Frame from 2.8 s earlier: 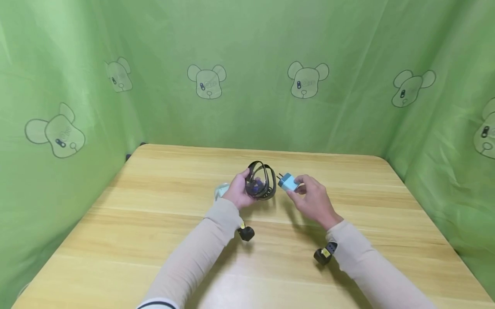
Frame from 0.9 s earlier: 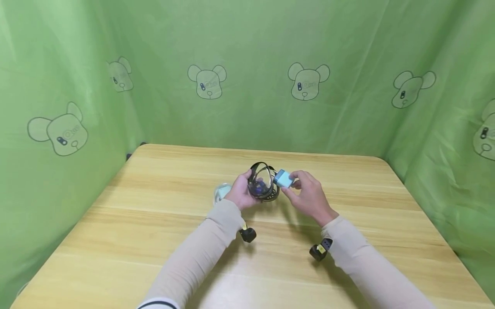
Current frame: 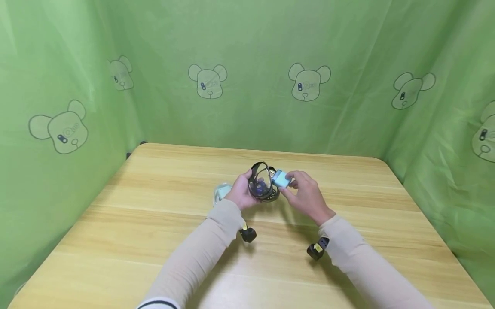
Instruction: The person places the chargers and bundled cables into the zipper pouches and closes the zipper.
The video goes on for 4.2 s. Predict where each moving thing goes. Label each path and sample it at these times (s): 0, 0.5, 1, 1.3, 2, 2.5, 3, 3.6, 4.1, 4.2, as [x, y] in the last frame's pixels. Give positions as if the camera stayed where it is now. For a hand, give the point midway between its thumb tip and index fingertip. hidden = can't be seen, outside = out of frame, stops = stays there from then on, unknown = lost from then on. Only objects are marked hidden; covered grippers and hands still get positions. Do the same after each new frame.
blue charger plug: [281, 179] [279, 180] [275, 181] [274, 180] [270, 181] [268, 182] [267, 181] [266, 178] stops
left hand: [268, 172] [271, 172] [273, 171] [273, 171] [278, 172] stops
right hand: [295, 183] [293, 183] [291, 184] [290, 183] [288, 182] [286, 182] [287, 181] [289, 179] [287, 186] [286, 187]

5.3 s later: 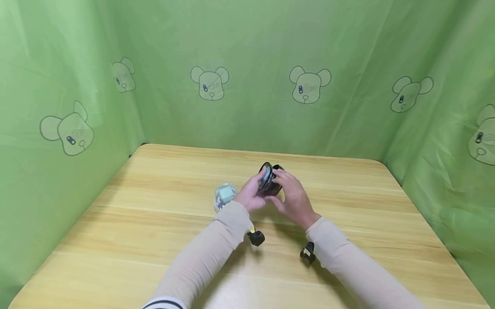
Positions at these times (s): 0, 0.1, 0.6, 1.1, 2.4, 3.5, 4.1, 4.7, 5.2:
right hand: [283, 188] [284, 187] [284, 186] [282, 187] [283, 187] [287, 186] [289, 183] [290, 181] [292, 179]

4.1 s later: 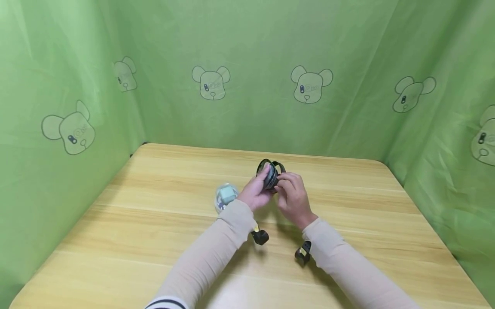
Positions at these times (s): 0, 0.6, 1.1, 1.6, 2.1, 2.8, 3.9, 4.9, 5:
right hand: [290, 183] [291, 181] [293, 179] [293, 178] [294, 178] [294, 178] [296, 176] [300, 174] [300, 174]

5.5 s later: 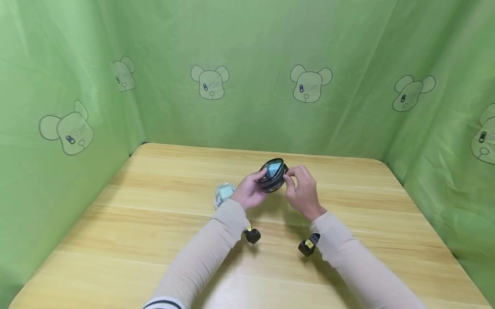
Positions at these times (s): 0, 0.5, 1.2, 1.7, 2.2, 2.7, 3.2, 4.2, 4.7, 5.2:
right hand: [298, 175] [291, 177] [287, 180] [289, 180] [291, 180] [294, 179] [295, 179] [304, 175] [308, 175] [310, 174]

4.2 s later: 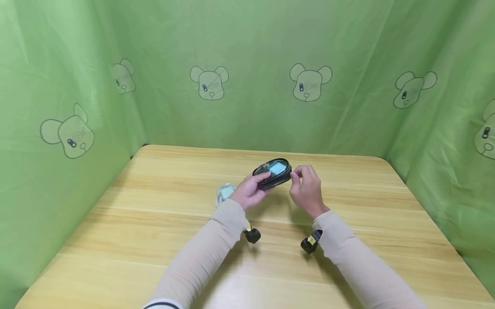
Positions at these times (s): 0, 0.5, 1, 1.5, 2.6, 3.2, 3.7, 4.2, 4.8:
blue charger plug: [277, 168] [278, 170] [279, 171] [276, 171] [266, 173] stops
right hand: [305, 175] [309, 174] [311, 173] [305, 178] [287, 183] [287, 184] [290, 182] [292, 181] [295, 179]

